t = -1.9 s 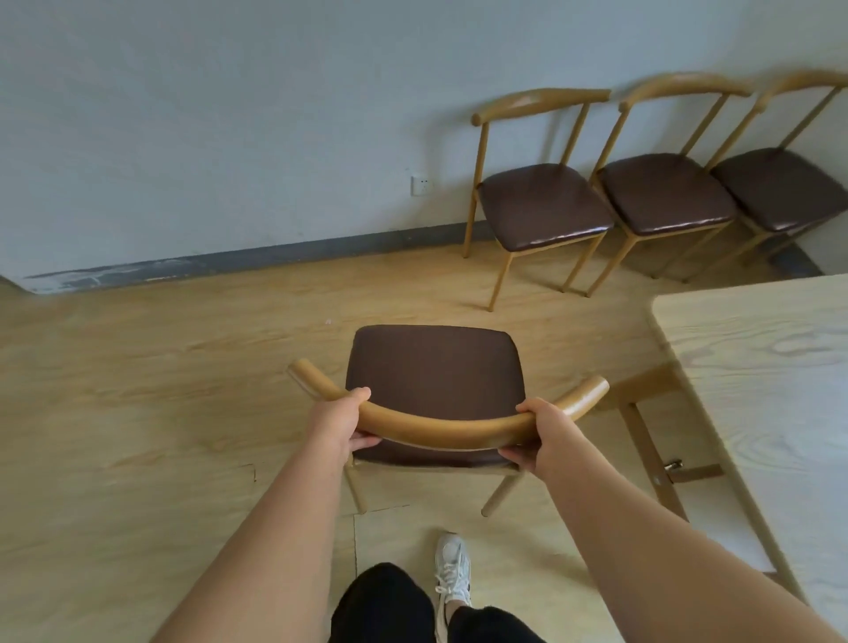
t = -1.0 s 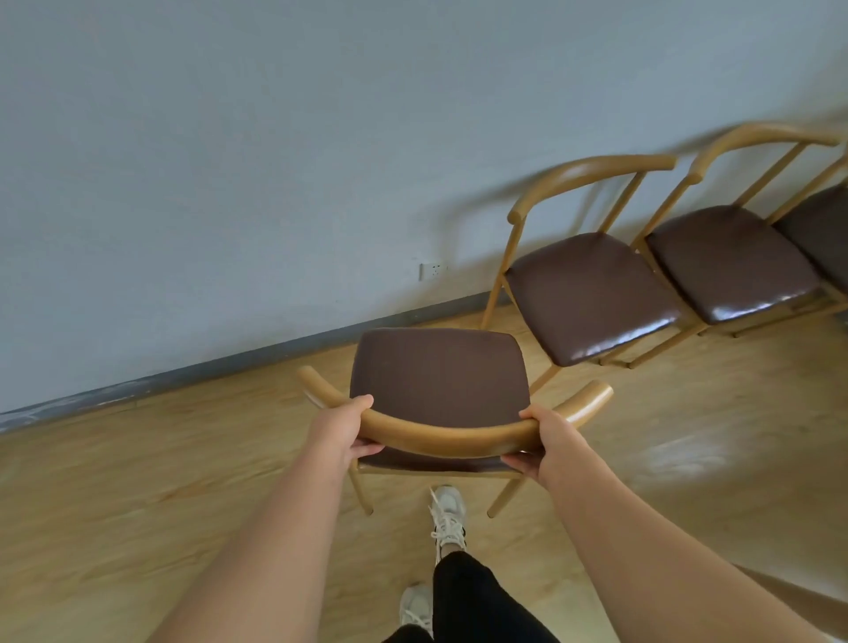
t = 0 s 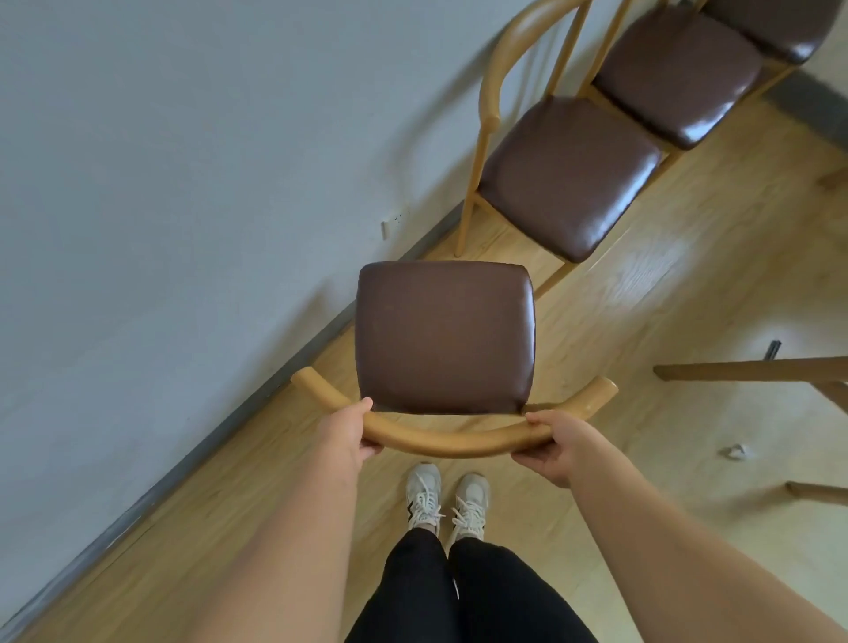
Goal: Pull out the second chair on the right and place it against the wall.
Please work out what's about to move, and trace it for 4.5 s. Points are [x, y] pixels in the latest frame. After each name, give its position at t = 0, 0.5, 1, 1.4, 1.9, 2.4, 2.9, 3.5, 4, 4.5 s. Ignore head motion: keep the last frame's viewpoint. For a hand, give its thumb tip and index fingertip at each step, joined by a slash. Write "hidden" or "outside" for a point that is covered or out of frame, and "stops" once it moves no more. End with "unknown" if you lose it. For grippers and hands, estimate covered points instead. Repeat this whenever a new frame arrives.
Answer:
wooden chair with brown seat: [445, 347] [455, 364] [462, 368] [445, 350] [429, 336] [416, 307] [388, 257] [392, 260] [397, 265] [375, 285]
left hand: [375, 404]/[362, 411] [433, 442]/[427, 446] [392, 422]/[383, 425] [360, 356]/[355, 359] [342, 336]/[337, 318] [327, 328]/[320, 283] [308, 232]/[314, 192] [304, 253]/[308, 227] [298, 264]/[305, 232] [298, 314]/[312, 272]
right hand: [520, 421]/[524, 428] [578, 394]/[598, 381] [552, 457]/[555, 449] [475, 476]/[489, 484] [365, 440]/[382, 436] [324, 403]/[344, 375] [287, 308]/[302, 283] [302, 297]/[307, 282] [338, 340]/[347, 333] [372, 373]/[396, 359]

